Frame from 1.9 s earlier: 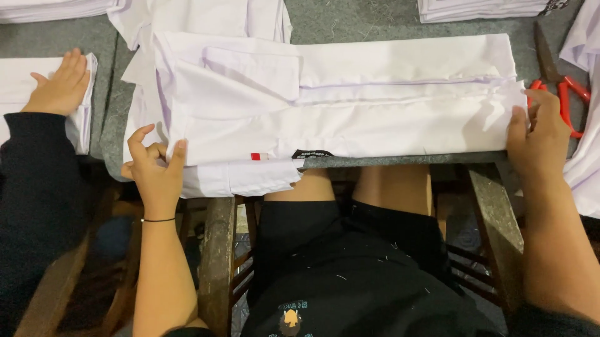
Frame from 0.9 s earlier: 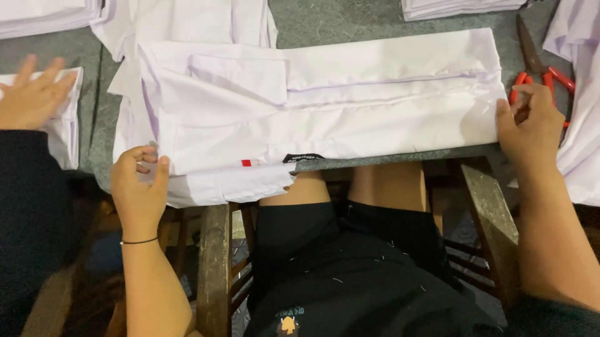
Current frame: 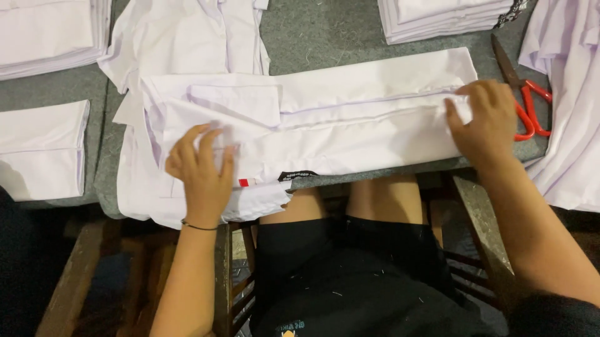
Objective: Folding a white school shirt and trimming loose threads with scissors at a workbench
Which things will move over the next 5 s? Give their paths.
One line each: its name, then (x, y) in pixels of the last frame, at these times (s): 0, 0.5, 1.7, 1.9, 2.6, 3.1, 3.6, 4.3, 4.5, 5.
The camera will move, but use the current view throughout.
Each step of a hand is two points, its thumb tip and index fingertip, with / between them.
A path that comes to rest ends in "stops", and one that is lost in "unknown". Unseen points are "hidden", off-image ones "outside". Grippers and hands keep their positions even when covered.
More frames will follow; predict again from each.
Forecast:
left hand: (229, 148)/(223, 133) (290, 174)/(285, 143) (314, 155)/(311, 128) (312, 159)/(308, 136) (316, 156)/(316, 135) (306, 159)/(306, 134) (309, 160)/(307, 134) (279, 143)/(257, 110) (282, 143)/(256, 112) (178, 112)/(188, 103)
right hand: (446, 102)/(456, 94) (381, 136)/(380, 104) (355, 118)/(351, 105) (263, 109)/(258, 99) (224, 171)/(213, 163) (240, 70)/(246, 72) (252, 80)/(260, 81) (272, 91)/(277, 88) (268, 86)/(276, 81) (255, 92)/(258, 75)

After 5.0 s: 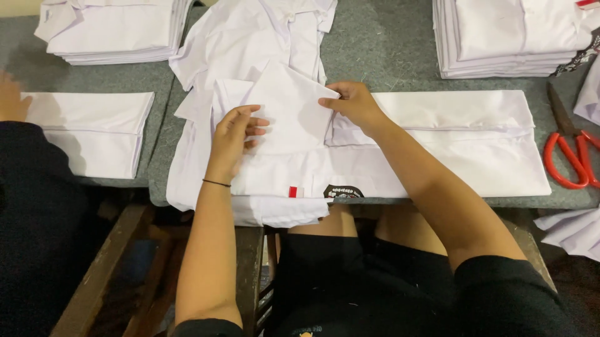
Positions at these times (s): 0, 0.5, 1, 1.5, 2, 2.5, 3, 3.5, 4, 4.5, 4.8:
left hand: (248, 114)/(257, 108) (205, 100)/(235, 116) (248, 129)/(251, 121) (292, 134)/(291, 115) (299, 141)/(291, 115) (265, 94)/(259, 71) (222, 79)/(218, 93) (211, 62)/(216, 53) (355, 146)/(339, 114) (355, 141)/(340, 115) (428, 163)/(424, 132)
right hand: (320, 106)/(323, 91) (319, 142)/(311, 135) (318, 174)/(307, 170) (299, 168)/(297, 138) (331, 179)/(332, 142) (340, 181)/(338, 145) (341, 178)/(339, 146) (346, 175)/(343, 146) (433, 131)/(439, 106) (533, 125)/(549, 112) (520, 117)/(533, 130)

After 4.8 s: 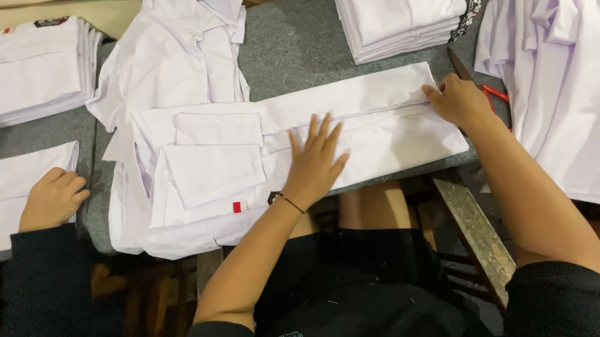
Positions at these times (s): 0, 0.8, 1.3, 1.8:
left hand: (348, 152)/(340, 123) (391, 141)/(381, 115) (388, 143)/(383, 114) (414, 159)/(403, 119)
right hand: (428, 87)/(444, 97) (429, 86)/(436, 92) (398, 76)/(408, 72) (433, 64)/(418, 72)

